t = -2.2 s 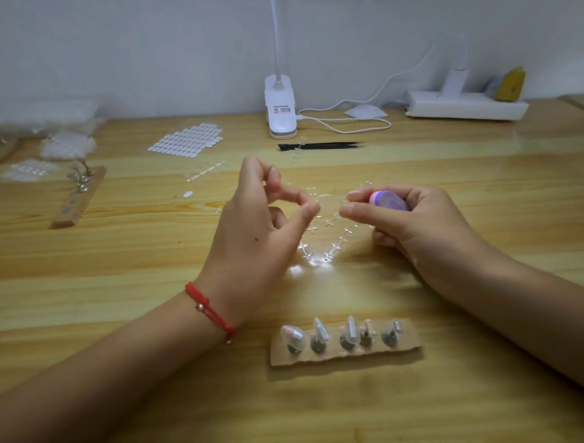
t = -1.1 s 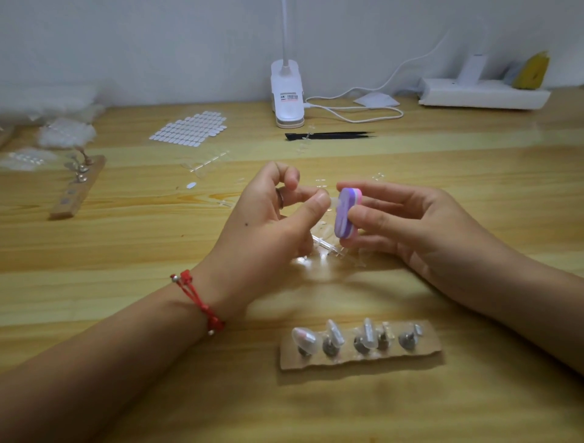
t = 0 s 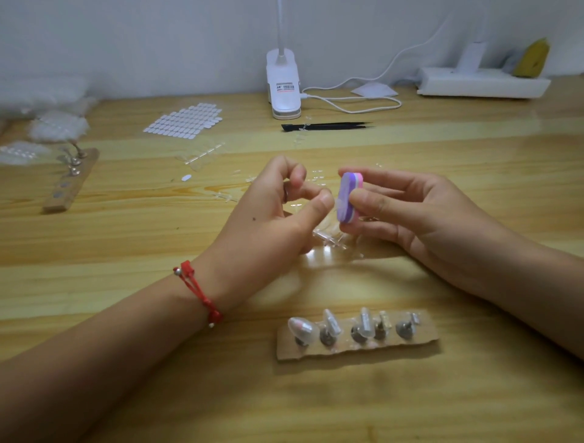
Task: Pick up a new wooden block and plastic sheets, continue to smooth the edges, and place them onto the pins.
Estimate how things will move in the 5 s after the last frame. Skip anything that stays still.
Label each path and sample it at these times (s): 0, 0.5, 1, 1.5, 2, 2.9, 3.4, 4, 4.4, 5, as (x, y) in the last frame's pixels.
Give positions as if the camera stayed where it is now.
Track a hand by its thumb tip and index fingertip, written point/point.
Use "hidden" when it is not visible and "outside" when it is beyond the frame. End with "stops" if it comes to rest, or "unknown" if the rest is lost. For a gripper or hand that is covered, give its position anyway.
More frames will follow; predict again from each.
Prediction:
purple and pink nail buffer: (349, 197) (350, 197) (351, 197) (346, 201) (347, 199) (352, 192) (391, 195) (370, 189) (359, 187) (381, 188)
clear plastic nail tip: (336, 195) (337, 196) (339, 205) (334, 198) (335, 200) (336, 206) (346, 198) (343, 196) (345, 211) (343, 199)
left hand: (332, 198)/(303, 194) (337, 198)/(307, 192) (332, 204)/(304, 197) (329, 199)/(300, 193) (329, 200)/(303, 196) (332, 205)/(303, 198) (343, 196)/(321, 185) (339, 195)/(333, 215) (343, 210)/(334, 232) (342, 201)/(336, 219)
right hand: (360, 197)/(337, 174) (361, 198)/(337, 174) (361, 198)/(337, 177) (358, 199)/(336, 176) (359, 199)/(337, 175) (363, 193)/(344, 170) (351, 192)/(352, 209) (373, 175)/(336, 171) (366, 181)/(336, 165) (383, 180)/(369, 168)

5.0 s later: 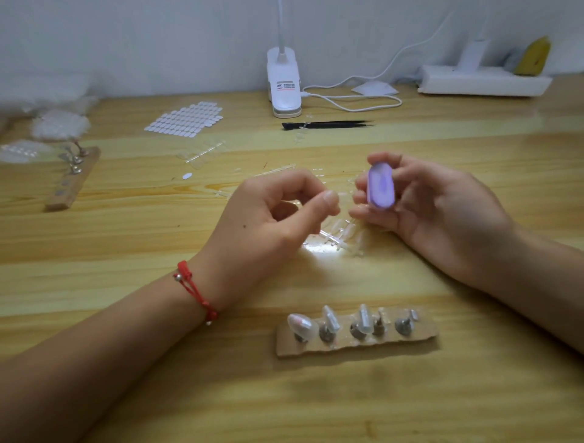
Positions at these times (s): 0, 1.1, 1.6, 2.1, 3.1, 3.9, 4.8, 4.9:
purple and pink nail buffer: (381, 185) (405, 204) (408, 205) (407, 205) (415, 192) (387, 216) (409, 232) (416, 239)
clear plastic nail tip: (343, 197) (368, 227) (387, 314) stops
clear plastic nail tip: hidden hidden hidden hidden hidden hidden (353, 201) (357, 215)
clear plastic strip of nail tips: (332, 238) (332, 238) (332, 238) (332, 238) (336, 236) (324, 232) (382, 246) (397, 261)
left hand: (342, 199)/(336, 217) (381, 242)/(379, 215) (428, 348)/(394, 324) (425, 352)/(396, 322) (317, 228)/(292, 227) (311, 218)/(298, 211) (347, 200)/(355, 218) (352, 216)/(362, 231)
right hand: (383, 178)/(369, 166) (381, 164)/(343, 182) (381, 179)/(338, 186) (369, 178)/(346, 188) (400, 161)/(379, 170) (334, 240)/(331, 214) (376, 215)/(360, 224) (387, 227)/(365, 240)

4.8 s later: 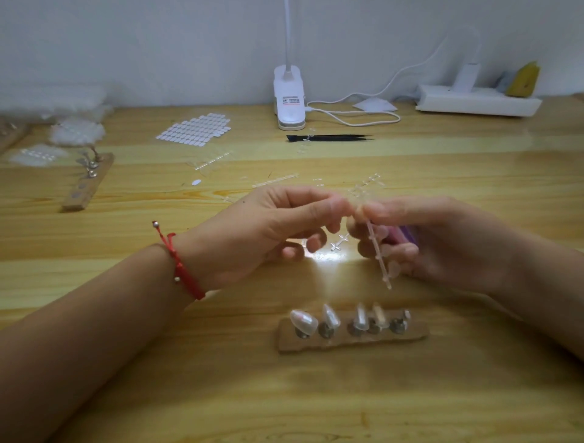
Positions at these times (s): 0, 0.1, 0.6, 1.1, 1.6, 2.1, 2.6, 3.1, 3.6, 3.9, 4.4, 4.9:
purple and pink nail buffer: (401, 237) (408, 243) (397, 207) (351, 201) (350, 202) (351, 202) (346, 218) (351, 206) (349, 222) (390, 219) (413, 206) (454, 188)
clear plastic nail tip: (351, 208) (355, 221) (327, 190) (334, 196) (339, 211) (342, 216) (340, 207) (346, 218) (339, 207) (342, 193) (345, 199) (374, 220)
clear plastic strip of nail tips: (377, 248) (390, 262) (337, 228) stops
left hand: (346, 207)/(353, 223) (351, 222)/(359, 236) (327, 189)/(317, 196) (328, 197)/(330, 203) (332, 206)/(335, 217) (336, 212)/(337, 225) (336, 211)/(338, 224) (340, 214)/(340, 226) (336, 207)/(335, 218) (336, 193)/(336, 199) (343, 201)/(346, 204) (327, 198)/(340, 205)
right hand: (372, 220)/(358, 229) (381, 231)/(362, 244) (344, 206)/(340, 195) (361, 205)/(336, 173) (359, 206)/(338, 187) (362, 202)/(338, 187) (357, 211)/(331, 195) (360, 206)/(340, 190) (359, 227)/(351, 205) (357, 199)/(351, 204) (348, 202)/(341, 186) (381, 231)/(365, 210)

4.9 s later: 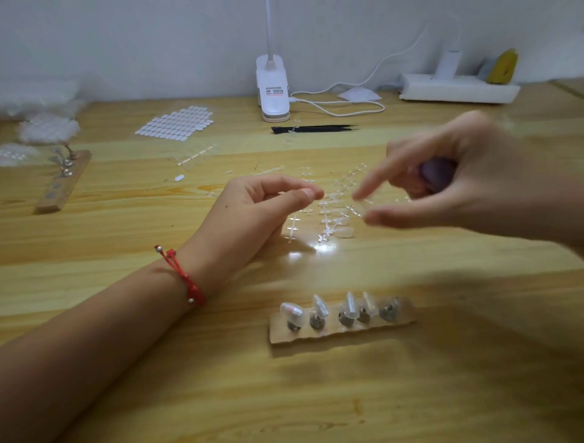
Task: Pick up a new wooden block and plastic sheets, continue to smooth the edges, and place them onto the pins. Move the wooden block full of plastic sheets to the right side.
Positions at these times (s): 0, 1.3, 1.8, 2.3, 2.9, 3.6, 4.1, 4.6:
purple and pink nail buffer: (438, 174) (477, 264) outside hidden hidden (566, 144) (418, 200) hidden
wooden block with five pins: (341, 321) (341, 321) (572, 244) outside outside hidden hidden hidden
clear plastic nail tip: (360, 208) (398, 304) hidden hidden hidden hidden hidden hidden
left hand: (313, 189)/(327, 196) (317, 198)/(328, 202) (355, 215)/(355, 207) outside outside unknown
right hand: (368, 220)/(351, 199) (435, 373)/(374, 281) outside outside outside (540, 148)/(528, 148) (363, 237)/(364, 221) unknown

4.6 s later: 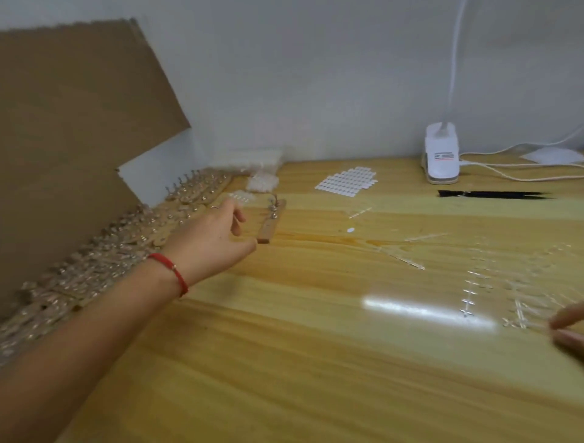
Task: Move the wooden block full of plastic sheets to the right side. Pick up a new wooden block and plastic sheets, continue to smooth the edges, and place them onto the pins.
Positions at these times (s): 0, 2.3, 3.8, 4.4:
clear plastic strip of nail tips: (520, 305) (520, 305) (566, 292) (561, 314)

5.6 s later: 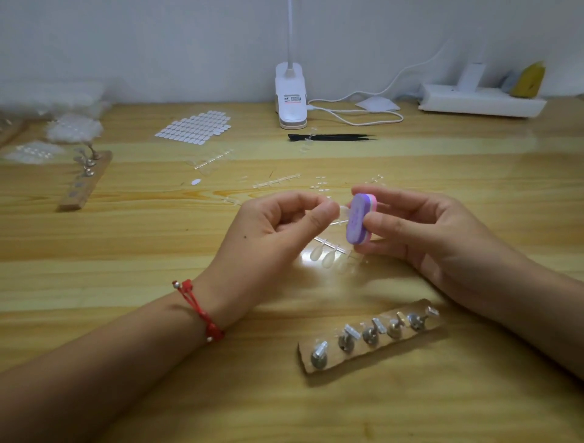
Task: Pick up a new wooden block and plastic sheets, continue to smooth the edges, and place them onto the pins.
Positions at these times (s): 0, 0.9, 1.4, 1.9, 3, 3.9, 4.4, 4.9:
purple and pink nail buffer: (360, 218) (359, 223) (360, 221) (361, 233) (365, 217) (362, 228) stops
clear plastic nail tip: (342, 210) (350, 227) (353, 231) (354, 236) (359, 245) (350, 225) (353, 235) (355, 239)
left hand: (337, 205)/(341, 215) (345, 219)/(345, 234) (348, 223)/(346, 242) (349, 225)/(348, 245) (358, 233)/(358, 253) (345, 218)/(345, 234) (350, 227)/(347, 248) (348, 227)/(346, 246)
right hand: (376, 225)/(348, 195) (373, 227)/(346, 199) (378, 226)/(347, 200) (376, 237)/(342, 211) (379, 221)/(357, 203) (370, 241)/(348, 207) (374, 232)/(343, 209) (374, 238)/(345, 210)

